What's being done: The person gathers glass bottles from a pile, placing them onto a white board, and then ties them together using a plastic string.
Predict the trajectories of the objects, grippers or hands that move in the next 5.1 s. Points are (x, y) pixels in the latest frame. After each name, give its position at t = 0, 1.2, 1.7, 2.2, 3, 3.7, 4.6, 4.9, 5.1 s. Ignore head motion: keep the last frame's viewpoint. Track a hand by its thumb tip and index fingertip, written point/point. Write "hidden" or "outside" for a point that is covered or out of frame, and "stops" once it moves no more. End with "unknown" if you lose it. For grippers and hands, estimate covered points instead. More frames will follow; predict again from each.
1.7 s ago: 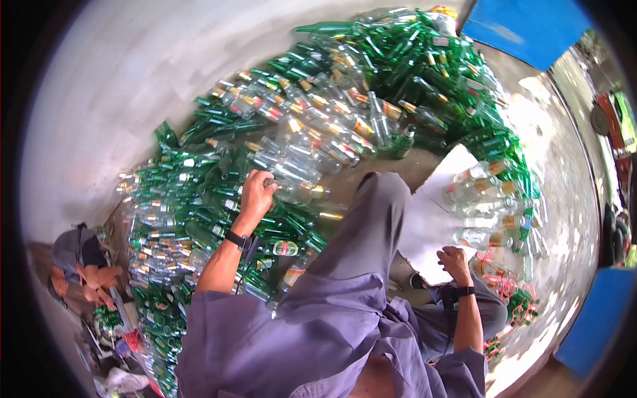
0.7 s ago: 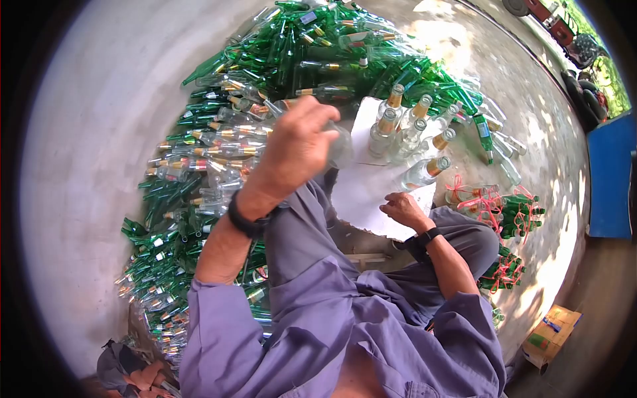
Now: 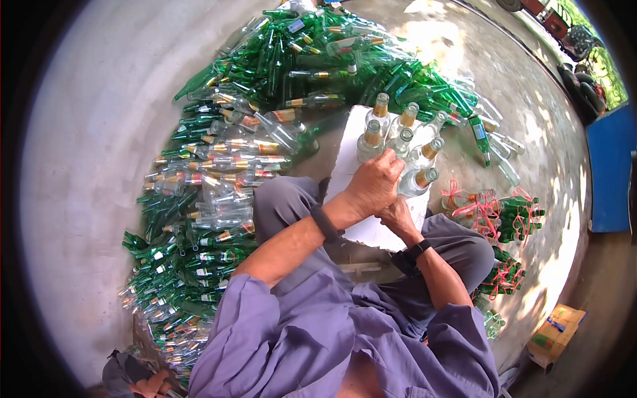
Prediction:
clear glass bottle: hidden (204, 190) (207, 191) (204, 193) (175, 194) (292, 160) (361, 166) stops
left hand: (396, 179)/(401, 167) (203, 203)/(207, 202) (213, 205)/(216, 208) (197, 208)/(197, 210) (160, 222)/(163, 220) (264, 151)/(265, 141) (367, 161)/(367, 147) (347, 151)/(346, 144) (341, 140)/(348, 142)
right hand: (375, 207)/(383, 206) (377, 206)/(387, 197) (373, 209)/(380, 205) (372, 214)/(377, 212) (368, 216)/(371, 214) (366, 224)/(366, 220) (365, 222)/(364, 219) (375, 221)/(373, 221) (401, 205)/(396, 208)

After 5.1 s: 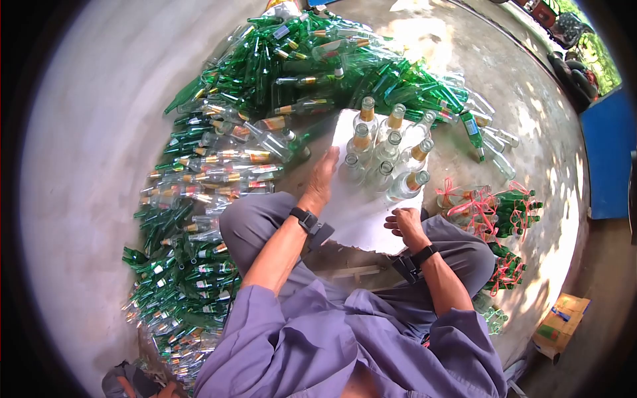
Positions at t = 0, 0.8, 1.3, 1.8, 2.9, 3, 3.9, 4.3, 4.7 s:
left hand: (328, 147)/(337, 147) (344, 137)/(360, 140) (344, 142)/(361, 142) (341, 140)/(361, 138) (305, 126)/(315, 125) (265, 119)/(277, 118) (224, 264)/(226, 264) (223, 273)/(226, 273) (247, 282)/(247, 280)
right hand: (394, 209)/(389, 211) (431, 162)/(412, 158) (430, 165)/(411, 161) (430, 162)/(411, 158) (432, 165)/(419, 163) (434, 166)/(422, 170) (432, 173)/(420, 172) stops

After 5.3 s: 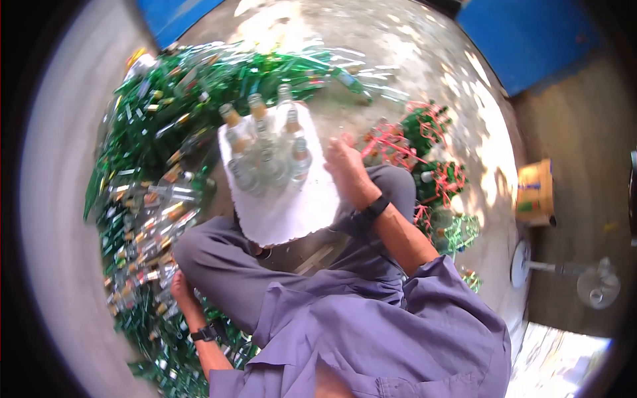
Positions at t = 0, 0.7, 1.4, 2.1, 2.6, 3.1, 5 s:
left hand: (181, 270)/(185, 267) (206, 207)/(206, 204) (209, 207)/(208, 205) (217, 204)/(216, 202) (225, 197)/(223, 196) (223, 198)/(221, 199) (220, 201)/(218, 204)
right hand: (333, 140)/(330, 146) (419, 267)/(417, 261) (404, 304)/(418, 294) (416, 276)/(436, 278) (416, 275)/(435, 277) (417, 276)/(437, 278) (412, 323)/(407, 327)

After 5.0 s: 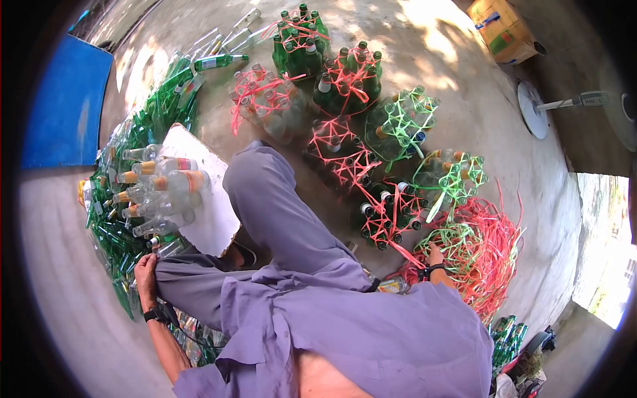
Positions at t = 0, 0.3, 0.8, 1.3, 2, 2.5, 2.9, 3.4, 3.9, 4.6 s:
green plastic string: hidden hidden hidden hidden hidden hidden hidden hidden (418, 247) (396, 252)
right hand: (427, 242)/(427, 246) (427, 243)/(425, 247) (420, 243)/(420, 244) (421, 238)/(419, 240) (396, 269)/(399, 265) (388, 271)/(386, 274) (414, 252)/(422, 251) (408, 247)/(407, 238) (377, 225)/(376, 220) (399, 250)/(397, 247)

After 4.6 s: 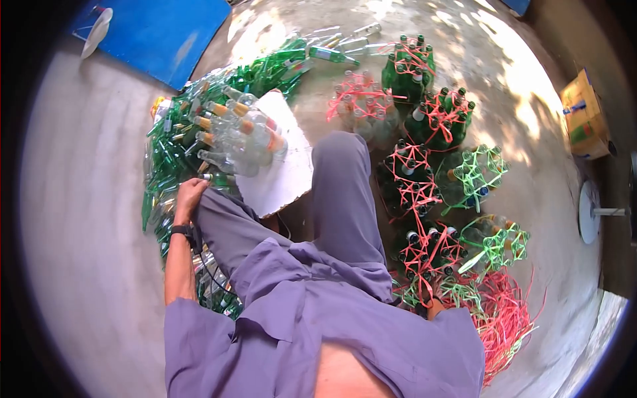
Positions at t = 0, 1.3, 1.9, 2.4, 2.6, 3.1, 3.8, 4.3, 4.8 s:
green plastic string: (416, 294) (414, 291) (380, 246) (370, 199) (369, 198) (374, 192) (353, 150) (353, 155) (340, 152)
left hand: (205, 182)/(204, 184) (204, 181)/(206, 182) (201, 183)/(203, 184) (199, 186)/(200, 186) (200, 186)/(201, 186) (200, 186)/(202, 185) (200, 179)/(204, 174) (248, 179)/(254, 175) (314, 195)/(325, 172)
right hand: (419, 293)/(419, 290) (389, 274)/(386, 280) (369, 222)/(368, 226) (367, 160)/(365, 173) (366, 163)/(376, 181) (377, 158)/(384, 163) (354, 130)/(359, 132) (361, 128)/(368, 140) (345, 124)/(345, 128)

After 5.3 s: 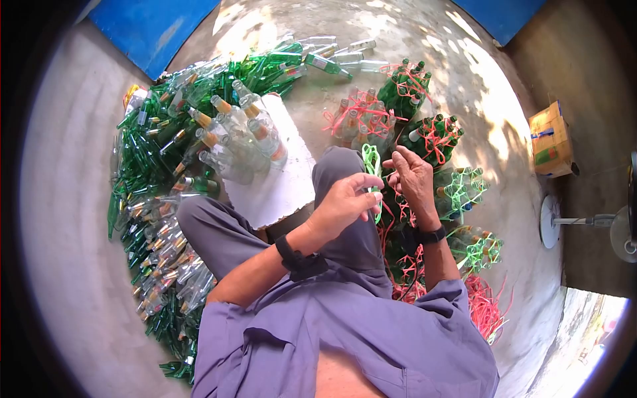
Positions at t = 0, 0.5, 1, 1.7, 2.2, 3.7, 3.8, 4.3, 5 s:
green plastic string: (373, 177) (368, 175) (332, 157) (271, 161) (265, 166) (303, 178) (303, 176) (262, 196) (235, 202)
left hand: (379, 196)/(384, 187) (348, 147)/(358, 138) (198, 47)/(230, 21) unknown
right hand: (395, 154)/(397, 147) (376, 194)/(371, 195) (384, 199)/(379, 207) (395, 198)/(389, 201) (392, 185)/(397, 161) (282, 195)/(281, 199) (278, 197)/(278, 200) (276, 203)/(276, 199) (308, 168)/(309, 170)

